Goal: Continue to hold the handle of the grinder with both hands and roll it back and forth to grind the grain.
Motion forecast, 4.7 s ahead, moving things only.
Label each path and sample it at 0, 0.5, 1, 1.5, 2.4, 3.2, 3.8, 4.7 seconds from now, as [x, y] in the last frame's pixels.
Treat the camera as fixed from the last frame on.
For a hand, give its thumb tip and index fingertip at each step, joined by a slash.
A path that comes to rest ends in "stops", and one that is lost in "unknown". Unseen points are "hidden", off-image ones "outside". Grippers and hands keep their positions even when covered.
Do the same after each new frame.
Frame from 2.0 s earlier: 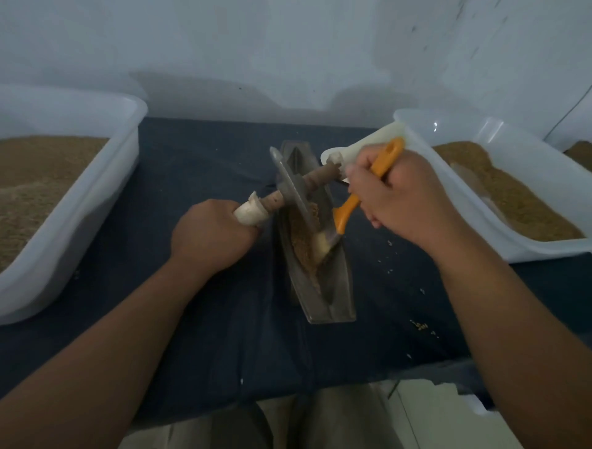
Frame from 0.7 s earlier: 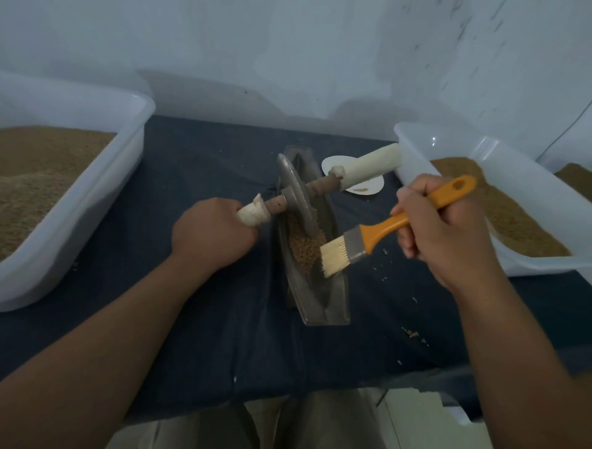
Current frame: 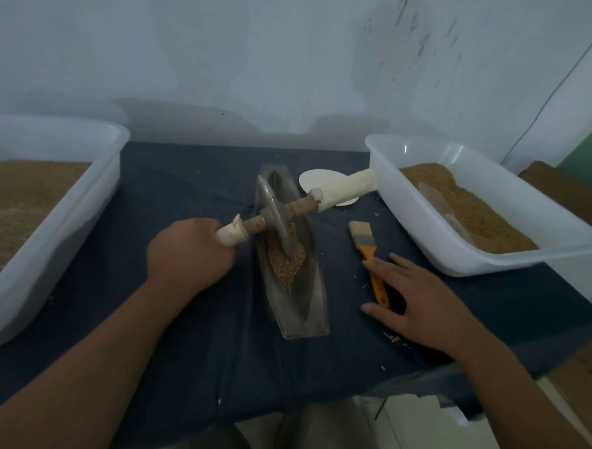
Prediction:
metal grinding wheel with wooden handle: [277, 216] [287, 231] [282, 200] [284, 216] [279, 218] [286, 231] [285, 227] [279, 197]
left hand: [233, 231]/[213, 252] [235, 241]/[224, 242] [240, 218]/[231, 213] [236, 226]/[220, 226] [226, 236]/[215, 237] [230, 249]/[214, 248] [226, 241]/[215, 242] [237, 210]/[222, 211]
right hand: [365, 308]/[364, 261] [338, 238]/[332, 204] [319, 204]/[334, 208] [324, 216]/[339, 224] [324, 217]/[335, 223] [329, 237]/[344, 238] [326, 229]/[342, 233] [322, 196]/[334, 202]

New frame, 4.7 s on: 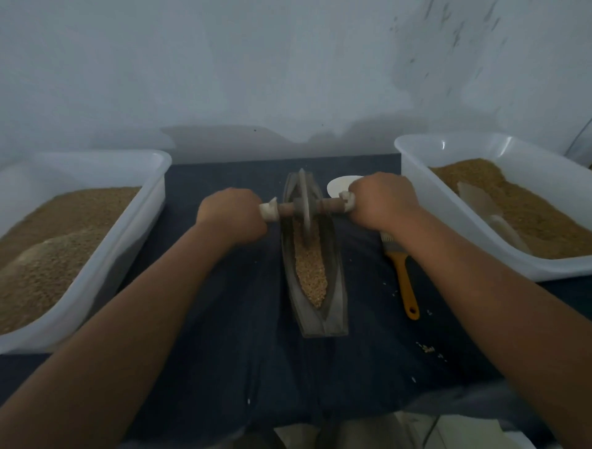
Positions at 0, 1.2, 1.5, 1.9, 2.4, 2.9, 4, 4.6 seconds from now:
metal grinding wheel with wooden handle: [305, 207] [305, 199] [312, 248] [303, 216] [309, 204] [306, 220] [312, 240] [306, 231]
left hand: [265, 222]/[251, 224] [270, 211]/[253, 214] [251, 267]/[240, 264] [258, 234]/[245, 238] [269, 213]/[249, 213] [255, 232]/[242, 231] [253, 254]/[239, 254] [252, 249]/[239, 249]
right hand: [348, 203]/[361, 209] [344, 199]/[362, 206] [363, 262]/[374, 260] [350, 211]/[361, 214] [347, 202]/[361, 211] [348, 219]/[363, 228] [361, 257]/[369, 257] [354, 243]/[363, 241]

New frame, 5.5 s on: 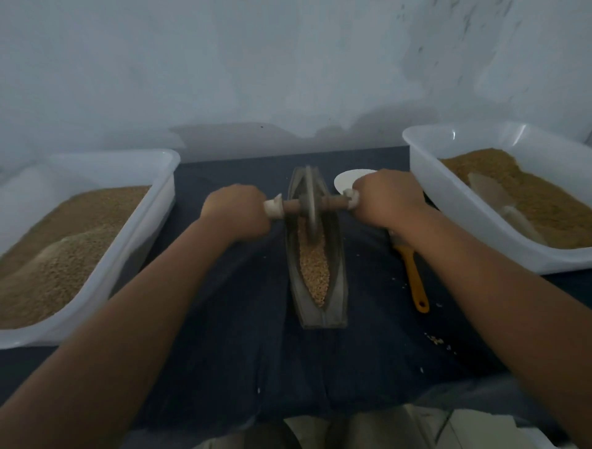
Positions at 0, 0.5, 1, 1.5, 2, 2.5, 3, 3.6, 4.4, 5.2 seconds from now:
metal grinding wheel with wooden handle: [311, 205] [310, 197] [312, 214] [315, 246] [318, 250] [308, 223] [310, 205] [311, 207] [306, 254] [307, 215]
left hand: [269, 221]/[255, 222] [271, 208]/[254, 208] [264, 227]/[248, 227] [255, 261]/[238, 261] [253, 263]/[236, 262] [257, 238]/[245, 241] [259, 218]/[250, 220] [268, 214]/[250, 217] [251, 269]/[229, 276] [263, 229]/[246, 235]
right hand: [353, 201]/[366, 207] [353, 196]/[365, 204] [351, 208]/[369, 218] [365, 249]/[382, 250] [368, 253]/[386, 255] [356, 216]/[371, 225] [350, 193]/[368, 208] [352, 196]/[368, 211] [367, 249]/[386, 247] [357, 206]/[369, 213]

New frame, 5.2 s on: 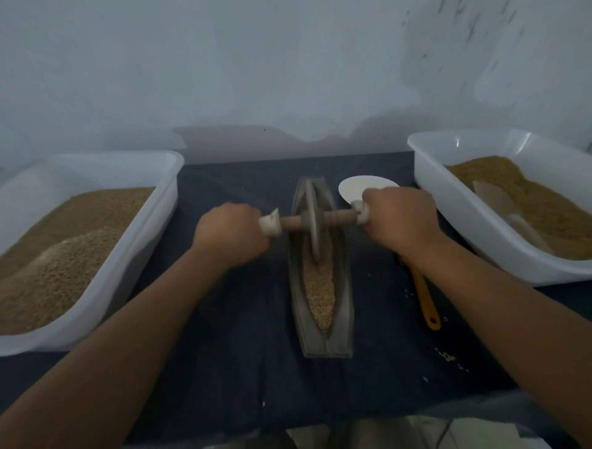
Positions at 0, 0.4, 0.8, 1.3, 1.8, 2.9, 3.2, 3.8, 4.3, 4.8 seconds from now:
metal grinding wheel with wooden handle: [313, 220] [322, 260] [313, 215] [312, 206] [313, 224] [315, 235] [315, 232] [313, 245] [318, 221] [321, 210]
left hand: [267, 234]/[250, 239] [261, 267]/[235, 273] [268, 225]/[251, 231] [271, 210]/[254, 214] [268, 228]/[247, 238] [262, 245]/[245, 250] [259, 243]/[246, 248] [259, 257]/[239, 264] [268, 227]/[250, 231] [274, 212]/[256, 215]
right hand: [363, 212]/[376, 219] [376, 259]/[396, 260] [364, 208]/[378, 213] [362, 199]/[373, 209] [364, 215]/[380, 225] [366, 226]/[384, 233] [369, 226]/[383, 230] [372, 235]/[388, 240] [368, 215]/[382, 223] [364, 202]/[379, 213]

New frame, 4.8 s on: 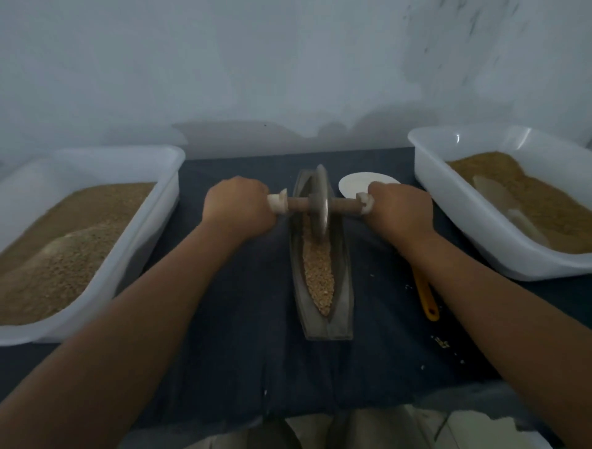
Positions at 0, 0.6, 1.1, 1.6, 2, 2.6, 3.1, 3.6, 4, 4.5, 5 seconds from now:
metal grinding wheel with wooden handle: [321, 205] [319, 209] [314, 203] [315, 207] [319, 239] [318, 232] [318, 252] [317, 241] [317, 199] [319, 201] [318, 224]
left hand: [274, 207]/[257, 210] [273, 212]/[253, 216] [273, 207]/[255, 215] [274, 214]/[254, 218] [262, 244]/[243, 250] [264, 242]/[245, 243] [257, 267]/[240, 264] [258, 256]/[242, 258] [276, 206]/[259, 209] [275, 208]/[256, 210] [265, 231]/[249, 235]
right hand: [364, 197]/[379, 208] [366, 204]/[381, 216] [366, 199]/[377, 205] [366, 201]/[378, 206] [371, 223]/[387, 238] [366, 221]/[384, 230] [381, 244]/[400, 249] [374, 232]/[391, 239] [364, 191]/[375, 200] [364, 193]/[377, 205] [366, 220]/[385, 226]

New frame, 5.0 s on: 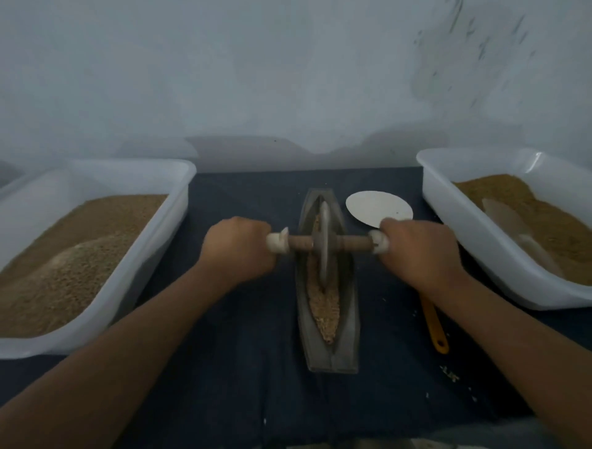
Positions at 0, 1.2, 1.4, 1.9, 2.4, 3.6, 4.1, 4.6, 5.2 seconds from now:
metal grinding wheel with wooden handle: [325, 243] [324, 234] [326, 223] [330, 215] [328, 235] [329, 232] [326, 255] [333, 269] [332, 269]
left hand: [271, 248]/[255, 251] [276, 238]/[257, 243] [281, 230]/[263, 232] [290, 218]/[267, 218] [277, 235]/[259, 240] [280, 234]/[261, 236] [272, 264]/[251, 271] [271, 267]/[247, 272] [270, 270]/[245, 276]
right hand: [374, 241]/[392, 247] [374, 227]/[389, 239] [375, 217]/[386, 227] [371, 212]/[384, 224] [375, 232]/[391, 242] [375, 227]/[391, 239] [381, 251]/[398, 256] [389, 274]/[405, 276] [390, 272]/[406, 278]

